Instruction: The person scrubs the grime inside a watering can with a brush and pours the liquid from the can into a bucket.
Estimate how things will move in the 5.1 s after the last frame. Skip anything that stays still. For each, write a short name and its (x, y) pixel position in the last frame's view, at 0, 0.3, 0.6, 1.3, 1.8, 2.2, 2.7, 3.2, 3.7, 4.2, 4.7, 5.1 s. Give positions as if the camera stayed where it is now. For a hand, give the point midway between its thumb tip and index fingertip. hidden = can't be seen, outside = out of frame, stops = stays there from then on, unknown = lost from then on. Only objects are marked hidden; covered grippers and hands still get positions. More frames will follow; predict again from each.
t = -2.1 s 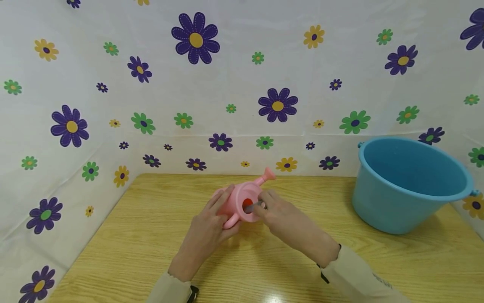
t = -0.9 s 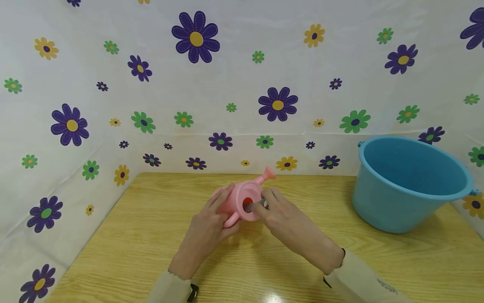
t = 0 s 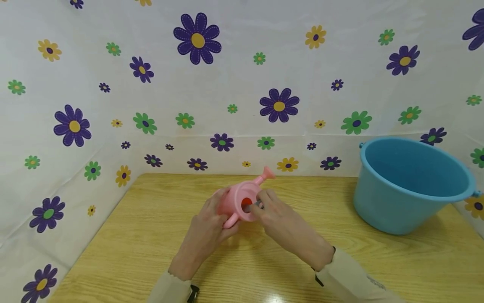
right hand: (250, 209) (246, 209) (247, 209) (253, 206) (255, 204) (254, 206) (251, 207) (253, 204) (249, 204) (252, 203) stops

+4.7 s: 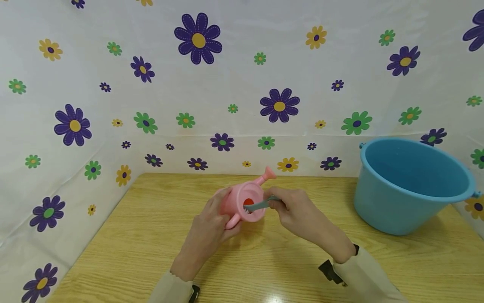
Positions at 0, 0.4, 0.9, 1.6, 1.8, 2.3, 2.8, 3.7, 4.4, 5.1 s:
right hand: (257, 200) (255, 202) (248, 204) (248, 208) (250, 209) (257, 206) (250, 204) (253, 201) (263, 200) (255, 201)

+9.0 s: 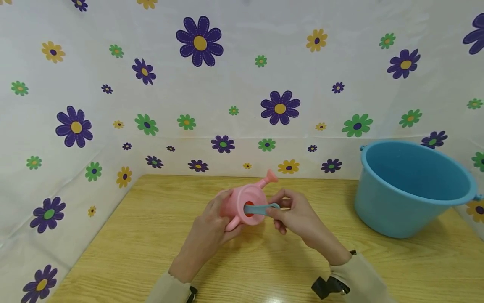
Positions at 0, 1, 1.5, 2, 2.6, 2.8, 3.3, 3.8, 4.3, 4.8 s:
right hand: (259, 205) (249, 208) (249, 209) (254, 209) (260, 206) (258, 207) (251, 208) (248, 210) (253, 208) (257, 206)

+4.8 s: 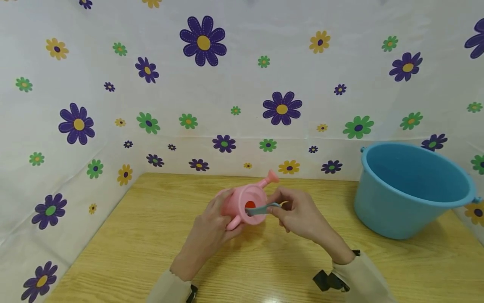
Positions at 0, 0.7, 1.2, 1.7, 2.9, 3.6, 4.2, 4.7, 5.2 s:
right hand: (258, 205) (252, 207) (248, 209) (250, 207) (255, 206) (250, 206) (256, 204) (262, 200) (261, 200)

